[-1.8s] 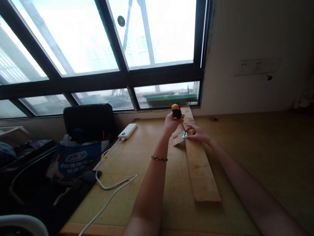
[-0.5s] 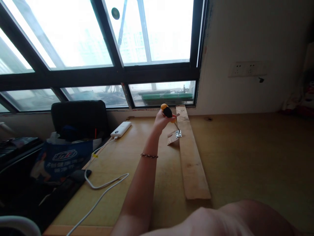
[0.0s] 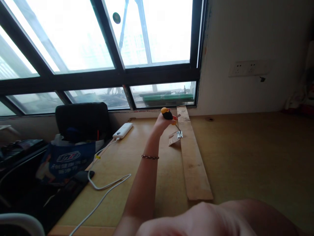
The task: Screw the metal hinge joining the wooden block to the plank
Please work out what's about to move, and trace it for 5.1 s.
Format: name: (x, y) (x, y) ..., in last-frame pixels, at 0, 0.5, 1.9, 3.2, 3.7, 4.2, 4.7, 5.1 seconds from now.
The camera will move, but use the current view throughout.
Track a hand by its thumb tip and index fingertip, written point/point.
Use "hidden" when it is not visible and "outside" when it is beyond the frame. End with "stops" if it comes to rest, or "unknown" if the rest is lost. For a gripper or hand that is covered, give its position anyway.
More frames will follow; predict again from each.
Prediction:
left hand: (176, 121)/(171, 111) (178, 121)/(172, 111) (179, 125)/(178, 116) (183, 124)/(176, 113) (183, 123)/(178, 113) stops

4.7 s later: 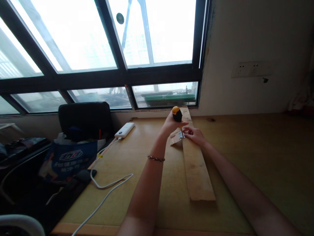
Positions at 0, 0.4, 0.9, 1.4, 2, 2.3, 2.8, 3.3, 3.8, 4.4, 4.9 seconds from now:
yellow and black screwdriver: (178, 118) (178, 118) (178, 116) (176, 117) (177, 115) (176, 117) (172, 118) (167, 114) (179, 122) (232, 156) (232, 140)
left hand: (187, 124)/(181, 112) (187, 124)/(181, 114) (184, 123)/(180, 116) (186, 123)/(181, 115) (187, 121)/(180, 115) (187, 124)/(180, 117) (180, 125)/(177, 116) (175, 119)/(170, 115) (181, 131)/(181, 122) (229, 152)/(240, 154) (178, 148)/(180, 145)
right hand: (185, 135)/(183, 129) (185, 135)/(183, 129) (185, 135)/(183, 129) (185, 135)/(183, 129) (184, 137)/(183, 129) (184, 138)/(183, 129) (184, 137)/(183, 128) (184, 137)/(183, 129) (186, 134)/(185, 127) (229, 148)/(221, 150) (230, 145)/(231, 142)

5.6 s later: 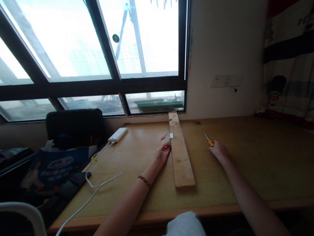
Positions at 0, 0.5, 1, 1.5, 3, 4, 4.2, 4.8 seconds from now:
small hinged wooden block: (165, 140) (163, 138) (164, 134) (165, 133) (176, 134) (176, 134) (176, 134) (174, 130)
left hand: (165, 144)/(166, 145) (163, 144)/(163, 143) (165, 143)/(169, 141) (167, 143)/(168, 137) (173, 146)/(173, 139) (172, 145)/(173, 139) (173, 146)/(174, 139) (175, 146)/(174, 138)
right hand: (211, 147)/(212, 143) (210, 145)/(212, 142) (185, 145)/(182, 141) (183, 146)/(180, 139) (183, 144)/(181, 137) (183, 144)/(182, 137) (185, 143)/(184, 137) (182, 143)/(183, 132)

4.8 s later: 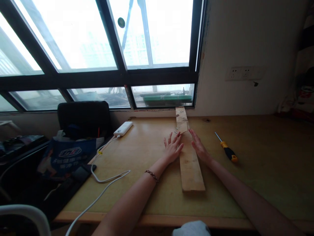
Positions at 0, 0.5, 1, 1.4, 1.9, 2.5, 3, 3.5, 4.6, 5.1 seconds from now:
small hinged wooden block: (182, 127) (171, 129) (170, 136) (171, 136) (169, 134) (175, 125) (185, 132) (184, 132) (182, 127) (172, 129)
left hand: (183, 145)/(182, 135) (179, 142)/(174, 135) (174, 139)/(176, 137) (171, 140)/(173, 141) (169, 140)/(171, 138) (176, 139)/(175, 134) (180, 143)/(181, 137) (181, 144)/(182, 138) (184, 145)/(182, 133) (180, 142)/(174, 133)

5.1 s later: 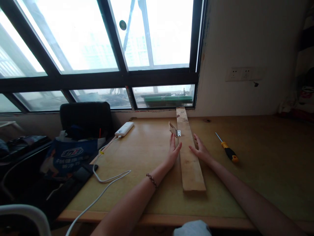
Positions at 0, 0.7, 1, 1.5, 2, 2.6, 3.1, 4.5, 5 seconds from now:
long wooden plank: (188, 150) (188, 150) (188, 150) (188, 150) (188, 150) (188, 151) (190, 150) (266, 115) (264, 111)
small hinged wooden block: (173, 129) (169, 135) (170, 137) (171, 137) (171, 138) (171, 138) (172, 135) (245, 109) (246, 105)
left hand: (180, 143)/(175, 133) (172, 140)/(172, 137) (171, 140)/(172, 138) (172, 141)/(173, 139) (178, 143)/(179, 143) (183, 154)/(182, 145) (187, 154)/(184, 146) (268, 140)/(256, 129) (285, 144)/(273, 134)
right hand: (190, 146)/(194, 134) (189, 147)/(194, 135) (189, 147)/(194, 135) (189, 147)/(194, 135) (190, 145)/(194, 137) (193, 146)/(191, 150) (195, 147)/(192, 148) (278, 128)/(273, 131) (274, 122)/(271, 125)

